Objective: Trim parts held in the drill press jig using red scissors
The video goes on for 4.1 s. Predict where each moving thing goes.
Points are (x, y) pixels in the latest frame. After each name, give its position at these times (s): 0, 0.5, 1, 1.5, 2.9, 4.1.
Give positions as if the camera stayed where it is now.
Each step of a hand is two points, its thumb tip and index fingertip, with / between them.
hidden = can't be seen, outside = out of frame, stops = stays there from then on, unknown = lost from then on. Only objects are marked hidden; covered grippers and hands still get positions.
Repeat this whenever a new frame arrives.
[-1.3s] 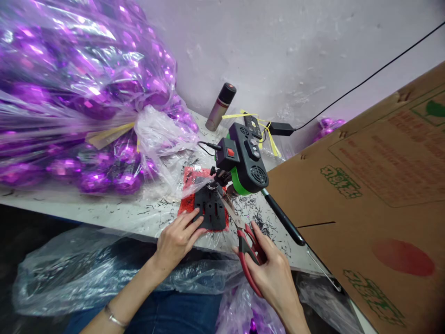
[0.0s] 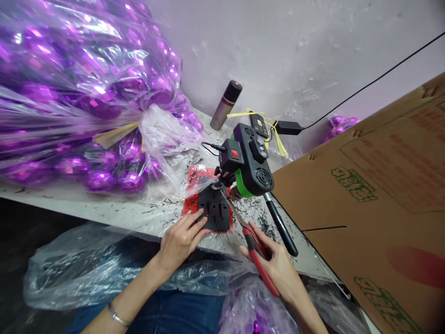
red and black scissors: (251, 237) (259, 242) (252, 235) (258, 238) (260, 241) (251, 235)
right hand: (243, 250)/(248, 222) (248, 250)/(247, 232) (251, 247)/(247, 229) (251, 249)/(248, 231) (253, 254)/(260, 227) (247, 248)/(255, 219)

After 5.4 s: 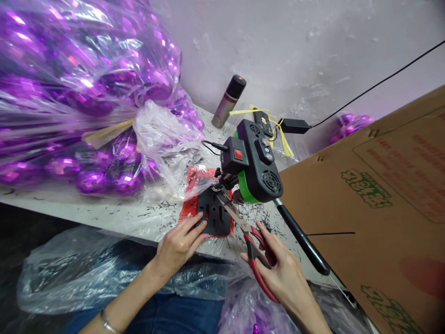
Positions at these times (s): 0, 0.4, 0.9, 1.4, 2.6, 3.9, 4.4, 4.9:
red and black scissors: (251, 238) (254, 239) (252, 240) (255, 244) (251, 249) (243, 247) (243, 248) (247, 251)
right hand: (247, 253)/(256, 221) (248, 252)/(252, 222) (248, 253)/(254, 225) (251, 258)/(260, 230) (251, 262)/(264, 236) (246, 262)/(259, 238) stops

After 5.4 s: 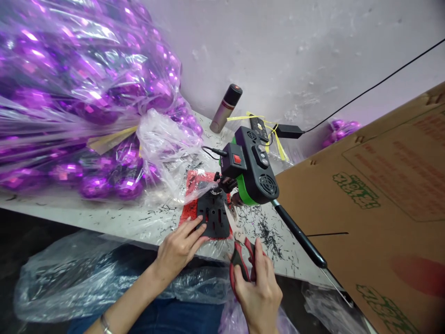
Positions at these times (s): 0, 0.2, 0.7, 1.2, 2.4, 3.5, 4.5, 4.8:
red and black scissors: (241, 248) (244, 254) (243, 252) (240, 245) (242, 249) (247, 254) (254, 247) (254, 243)
right hand: (244, 261)/(257, 240) (244, 263)/(259, 241) (245, 263)/(258, 241) (237, 260)/(251, 237) (235, 265)/(246, 241) (235, 264)/(244, 239) (253, 260)/(261, 233) (258, 255)/(265, 227)

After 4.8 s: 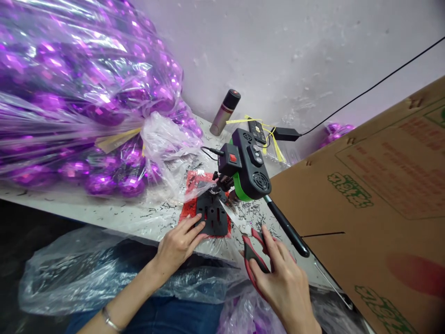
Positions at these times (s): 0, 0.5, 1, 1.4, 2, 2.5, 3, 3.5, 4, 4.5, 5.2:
red and black scissors: (251, 238) (249, 242) (252, 247) (249, 243) (247, 241) (247, 240) (249, 241) (255, 229) (252, 229) (256, 245) (253, 239)
right hand: (255, 250)/(261, 224) (252, 256)/(261, 229) (253, 259)/(264, 233) (248, 255)/(263, 232) (246, 254)/(262, 234) (247, 254)/(263, 234) (251, 252)/(264, 230) (259, 239)/(261, 215) (254, 240)/(256, 213) (257, 261)/(257, 235) (254, 254)/(254, 228)

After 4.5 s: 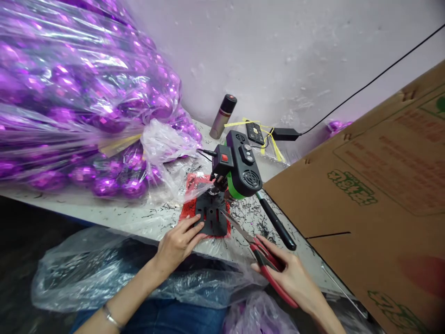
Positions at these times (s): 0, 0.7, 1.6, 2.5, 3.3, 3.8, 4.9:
red and black scissors: (256, 246) (253, 239) (252, 256) (232, 247) (231, 244) (231, 241) (228, 239)
right hand: (256, 261)/(257, 235) (253, 254)/(254, 228) (267, 255)/(234, 254) (243, 238)/(223, 246) (244, 240)/(217, 241) (247, 235)/(220, 238) (246, 232)/(215, 231)

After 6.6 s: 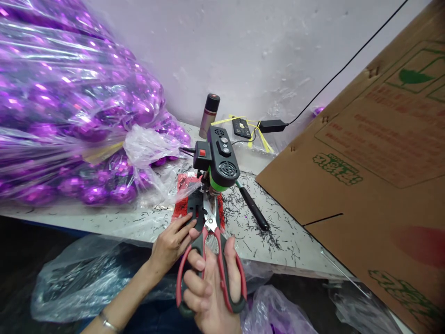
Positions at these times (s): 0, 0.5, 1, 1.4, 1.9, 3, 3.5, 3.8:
red and black scissors: (211, 241) (192, 246) (252, 267) (245, 225) (240, 215) (233, 210) (234, 211) (236, 213)
right hand: (230, 233)/(197, 233) (211, 239)/(179, 242) (245, 281)/(249, 257) (240, 239)/(245, 214) (244, 227)/(239, 204) (237, 224)/(231, 199) stops

